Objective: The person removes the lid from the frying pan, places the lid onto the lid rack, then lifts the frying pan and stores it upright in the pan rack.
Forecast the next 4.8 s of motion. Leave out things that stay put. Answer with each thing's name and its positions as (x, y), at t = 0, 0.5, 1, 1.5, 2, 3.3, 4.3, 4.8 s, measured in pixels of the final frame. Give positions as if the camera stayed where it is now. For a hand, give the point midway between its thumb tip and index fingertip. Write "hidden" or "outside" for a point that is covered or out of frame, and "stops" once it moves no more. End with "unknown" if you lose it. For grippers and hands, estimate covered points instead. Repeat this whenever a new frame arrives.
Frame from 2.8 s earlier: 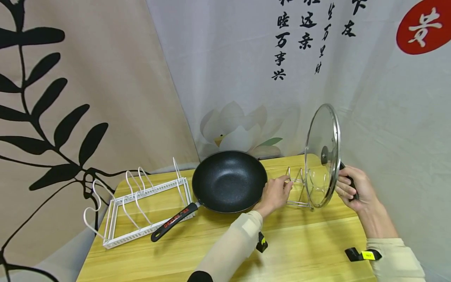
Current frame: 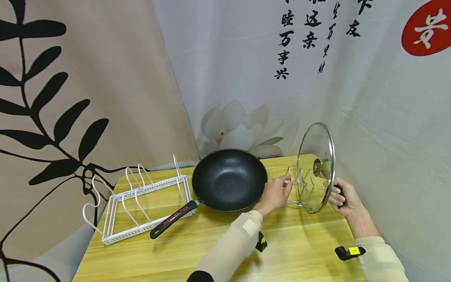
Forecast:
left hand: (288, 179) (288, 179) (288, 179) (288, 179) (288, 180) (280, 181) (250, 192) (237, 200)
right hand: (323, 182) (322, 180) (326, 181) (327, 180) (329, 180) (340, 170) (314, 175) (278, 190)

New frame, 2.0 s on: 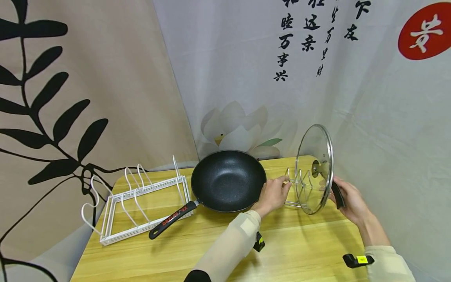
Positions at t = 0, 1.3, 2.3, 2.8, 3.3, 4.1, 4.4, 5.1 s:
left hand: (287, 180) (279, 181) (249, 192) (236, 200) (220, 206) (194, 211) (189, 211) (183, 211)
right hand: (327, 181) (338, 171) (312, 176) (277, 191) (258, 198) (248, 196) (249, 194) (251, 191)

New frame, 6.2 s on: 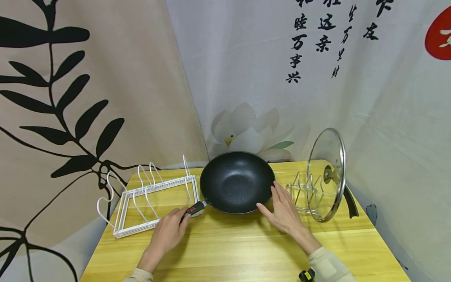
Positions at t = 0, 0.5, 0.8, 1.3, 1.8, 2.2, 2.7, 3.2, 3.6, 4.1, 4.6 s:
left hand: (186, 211) (189, 217) (191, 219) (194, 221) (198, 226) (200, 229) (202, 229) (205, 228) (207, 231) (210, 231) (213, 232)

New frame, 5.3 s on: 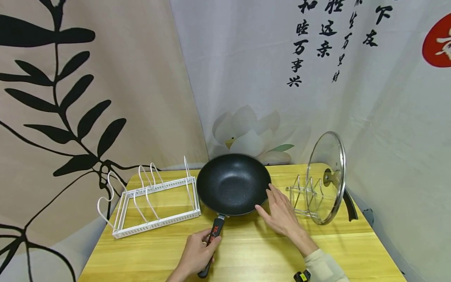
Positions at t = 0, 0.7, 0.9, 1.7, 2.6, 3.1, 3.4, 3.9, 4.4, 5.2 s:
left hand: (217, 234) (223, 239) (225, 237) (229, 237) (236, 240) (239, 238) (240, 238) (241, 239) (239, 236) (234, 228)
right hand: (257, 197) (258, 194) (258, 193) (257, 197) (258, 194) (258, 192) (258, 191) (258, 190) (258, 195) (251, 212)

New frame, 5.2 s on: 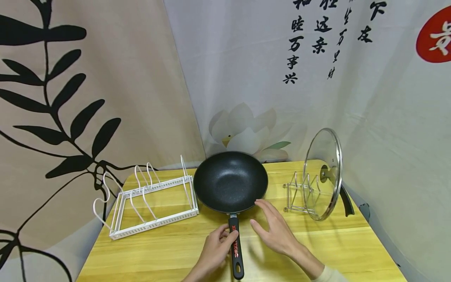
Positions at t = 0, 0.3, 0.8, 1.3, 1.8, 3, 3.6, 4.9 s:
left hand: (232, 226) (230, 222) (234, 221) (235, 218) stops
right hand: (249, 210) (244, 219) (238, 231) (233, 237) (228, 238) (220, 243) (220, 242) (223, 247)

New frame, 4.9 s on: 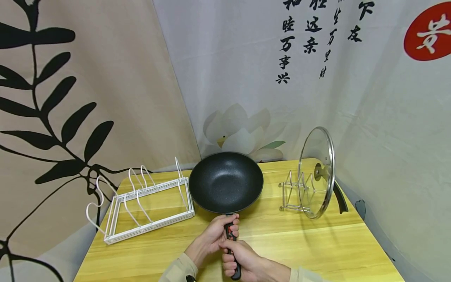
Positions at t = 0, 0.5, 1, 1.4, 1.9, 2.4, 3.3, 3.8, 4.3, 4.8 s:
black frying pan: (225, 183) (225, 184) (226, 183) (227, 184) (228, 179) (228, 172) (222, 158) (216, 152) (209, 149) (199, 147)
left hand: (233, 216) (233, 216) (233, 217) (234, 217) (235, 214) (236, 210) (234, 200) (229, 196) (225, 194) (218, 193)
right hand: (219, 248) (221, 249) (222, 250) (224, 252) (223, 249) (224, 246) (222, 238) (219, 235) (217, 233) (211, 233)

